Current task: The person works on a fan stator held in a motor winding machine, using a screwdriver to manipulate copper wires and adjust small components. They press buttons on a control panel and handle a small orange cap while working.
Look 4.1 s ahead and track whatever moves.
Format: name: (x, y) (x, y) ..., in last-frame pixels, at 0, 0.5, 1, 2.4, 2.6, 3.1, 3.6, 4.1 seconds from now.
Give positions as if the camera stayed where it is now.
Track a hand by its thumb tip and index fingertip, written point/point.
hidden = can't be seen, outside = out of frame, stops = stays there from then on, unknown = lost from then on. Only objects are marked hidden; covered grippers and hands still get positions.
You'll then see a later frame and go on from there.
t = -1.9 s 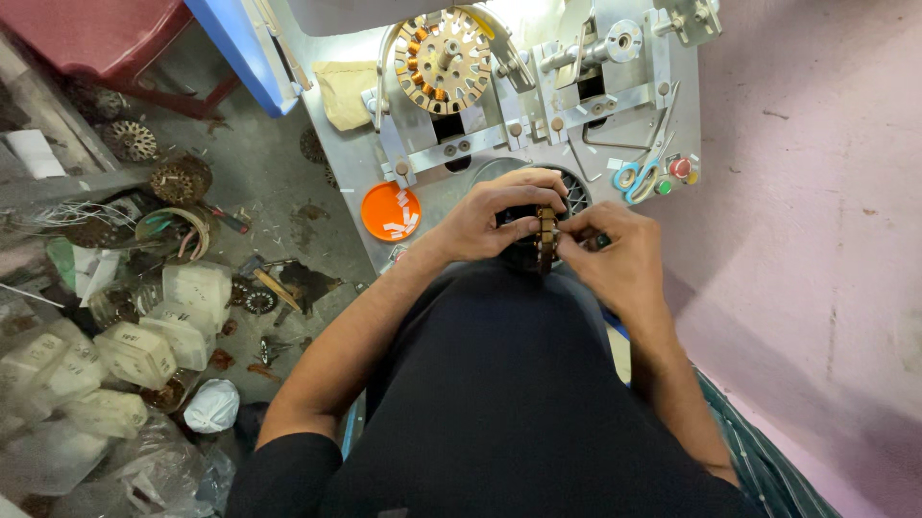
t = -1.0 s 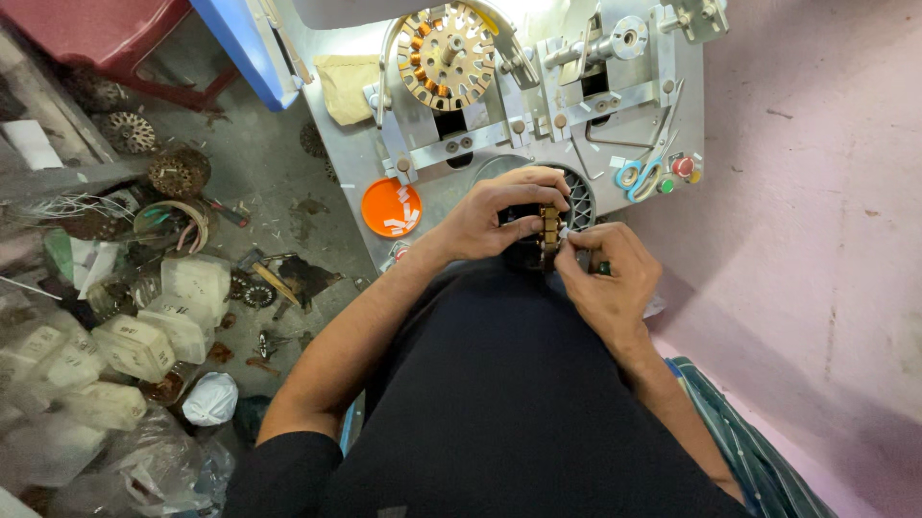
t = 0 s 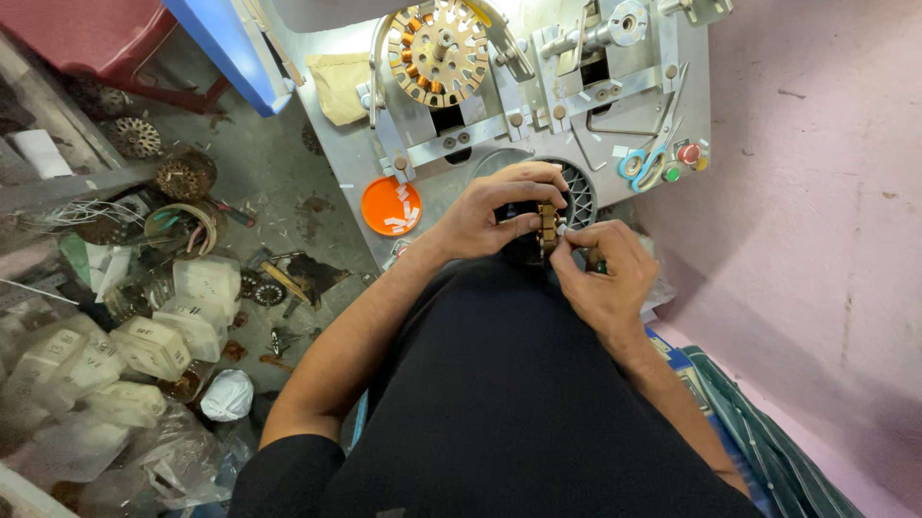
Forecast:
green-handled screwdriver: (598, 263) (594, 263) (614, 225) (666, 225) (650, 251) (607, 288) (596, 247) (598, 271)
left hand: (539, 226)/(556, 202) (540, 225)/(558, 203) (539, 229)/(559, 202) (561, 281)/(577, 183) (556, 282)/(576, 202) (542, 248)/(570, 200) (545, 241)/(563, 208) (541, 235)/(561, 203)
right hand: (564, 237)/(572, 236) (562, 238)/(567, 229) (568, 234)/(567, 221) (676, 223)/(705, 208) (647, 247)/(680, 232) (580, 270)/(645, 298) (582, 243)/(613, 256) (583, 258)/(627, 294)

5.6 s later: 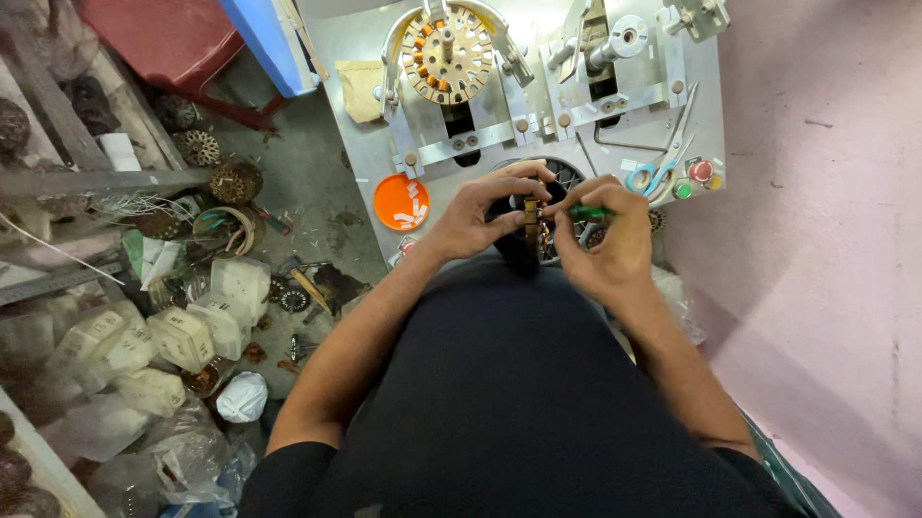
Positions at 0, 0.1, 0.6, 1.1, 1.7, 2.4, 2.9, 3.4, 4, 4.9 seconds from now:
copper-wound fan stator with steel shaft: (532, 227) (534, 227) (534, 204) (534, 204) (534, 204) (534, 204) (534, 204) (534, 204) (534, 204) (536, 238)
green-handled screwdriver: (582, 213) (575, 225) (724, 216) (677, 221) (658, 218) (592, 225) (576, 246) (584, 249) (605, 246) (591, 265)
small white insulation strip: hidden hidden hidden hidden hidden (456, 194) (529, 233) (549, 241) (559, 232) (552, 237)
left hand: (530, 222)/(546, 198) (531, 221)/(548, 194) (407, 213)/(401, 201) (417, 214)/(410, 207) (420, 210)/(412, 203) (453, 200)/(450, 186) (519, 234)/(515, 220) (540, 242)/(539, 232) (544, 238)/(544, 223) (525, 250)/(550, 200)
right hand: (561, 213)/(594, 199) (559, 221)/(591, 214) (687, 196)/(769, 203) (643, 218)/(719, 207) (632, 211)/(692, 193) (594, 200)/(595, 187) (538, 237)/(543, 225) (556, 236)/(562, 229) (568, 239)/(572, 226) (557, 244)/(566, 234)

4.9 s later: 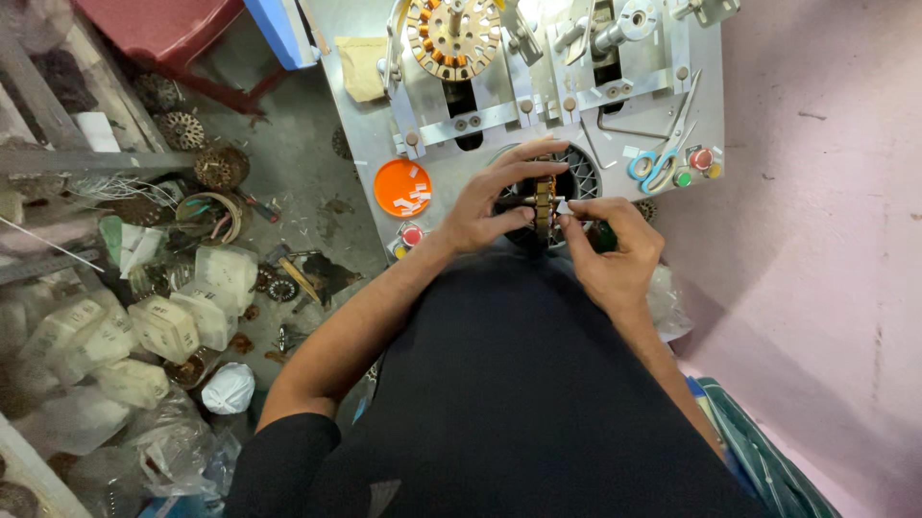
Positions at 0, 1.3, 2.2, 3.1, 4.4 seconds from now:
green-handled screwdriver: (602, 236) (606, 201) (586, 197) (613, 254) (600, 184)
right hand: (567, 214)/(577, 204) (563, 211)/(562, 194) (558, 210)/(566, 185) (584, 241)/(650, 259) (580, 194)/(612, 168)

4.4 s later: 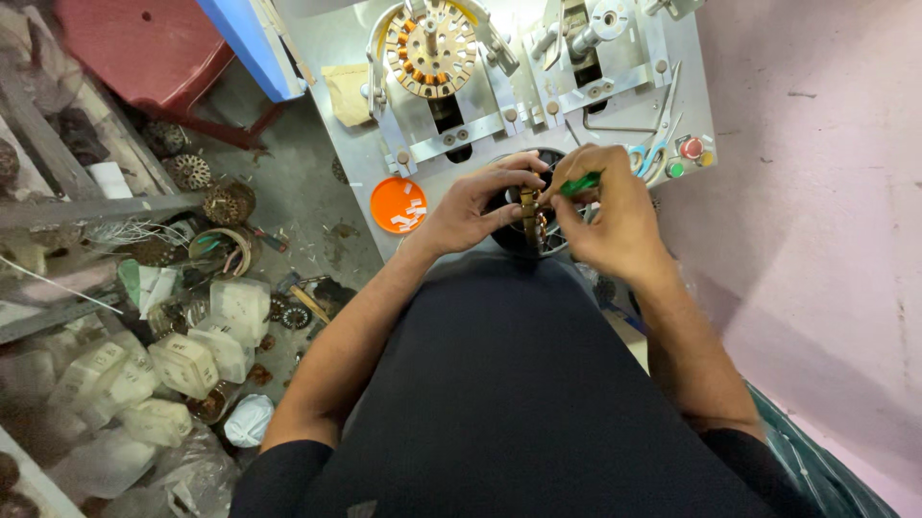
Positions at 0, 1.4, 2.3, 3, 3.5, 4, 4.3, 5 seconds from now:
copper-wound fan stator with steel shaft: (530, 216) (525, 191) (525, 191) (525, 191) (525, 191) (532, 205) (529, 215) (530, 215)
green-handled screwdriver: (573, 186) (651, 195) (572, 245) (574, 244) (576, 244) (600, 240) (583, 240) (564, 238)
small white insulation strip: hidden hidden (528, 231) (526, 230) (536, 228) (563, 215) (543, 217) (539, 215)
left hand: (525, 214)/(540, 185) (400, 202)/(396, 199) (517, 238)/(521, 222) (521, 226)/(518, 219) (526, 232)/(526, 218) (526, 215)/(527, 169) (523, 222)/(543, 178) (524, 218)/(541, 185)
right hand: (557, 197)/(581, 168) (627, 184)/(684, 174) (537, 228)/(543, 224) (538, 228)/(543, 220) (543, 233)/(550, 219) (568, 219)/(577, 211) (551, 223)/(557, 212) (544, 222)/(549, 212)

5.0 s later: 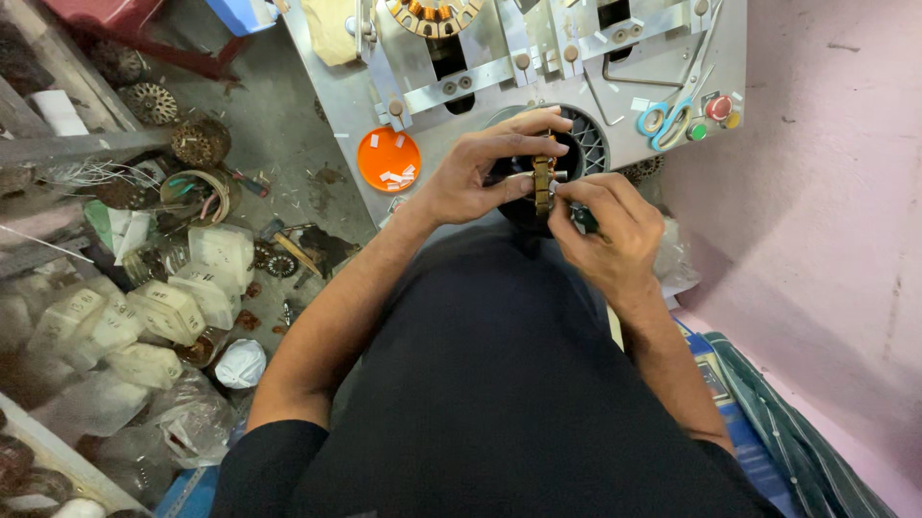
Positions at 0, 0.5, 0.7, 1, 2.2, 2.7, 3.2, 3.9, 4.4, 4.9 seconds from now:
copper-wound fan stator with steel shaft: (543, 183) (542, 189) (542, 190) (544, 186) (541, 195) (548, 205) (550, 185) (547, 188) (554, 191) (561, 180)
green-handled screwdriver: (581, 216) (605, 188) (610, 177) (611, 164) (631, 231) (644, 235) (620, 235) (610, 193) (633, 160) (657, 197)
left hand: (536, 190)/(559, 152) (537, 197)/(559, 153) (537, 203)/(560, 148) (536, 202)/(561, 146) (557, 236)/(550, 129) (562, 237)/(565, 146) (544, 198)/(569, 126) (536, 188)/(563, 141) (543, 180)/(567, 148) (530, 173)/(534, 135)
right hand: (559, 195)/(567, 186) (564, 199)/(562, 178) (564, 194)/(563, 176) (566, 187)/(571, 171) (595, 222)/(686, 219) (604, 223)/(701, 227) (588, 220)/(659, 243) (586, 193)/(639, 192) (600, 166)/(658, 147) (623, 188)/(695, 190)

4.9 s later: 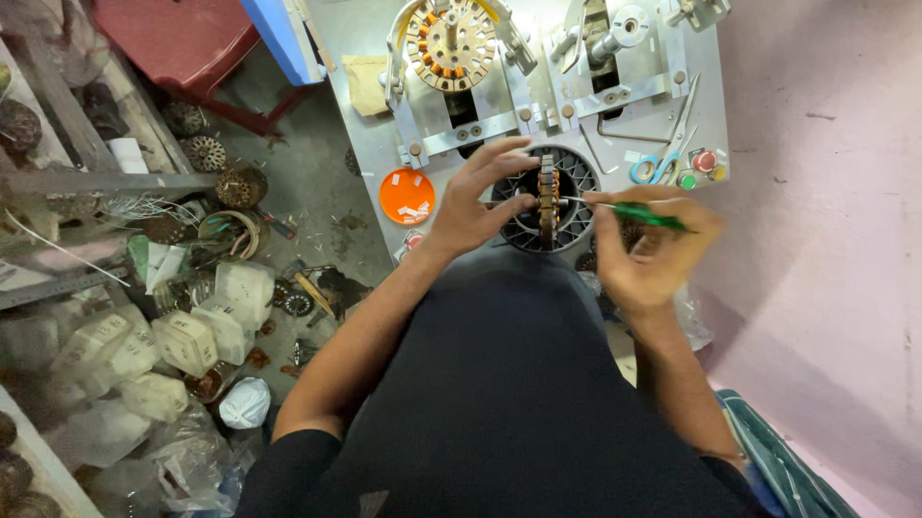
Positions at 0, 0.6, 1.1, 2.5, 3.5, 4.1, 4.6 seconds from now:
copper-wound fan stator with steel shaft: (547, 201) (539, 196) (539, 196) (541, 216) (544, 222) stops
green-handled screwdriver: (630, 211) (655, 204) hidden (592, 247) (591, 224) (601, 199) (602, 202)
small white insulation strip: hidden hidden (455, 206) (556, 221) hidden hidden hidden
left hand: (523, 200)/(525, 167) (400, 182)/(390, 178) (447, 211)/(441, 203) (531, 223)/(555, 186) (540, 219)/(556, 193) (539, 229)/(558, 188) (535, 228)/(556, 187)
right hand: (601, 206)/(659, 202) (625, 199)/(686, 187) (532, 241)/(524, 225) (562, 227)/(570, 217) (561, 224)/(559, 210) (567, 225)/(568, 213) (567, 228)/(576, 214)

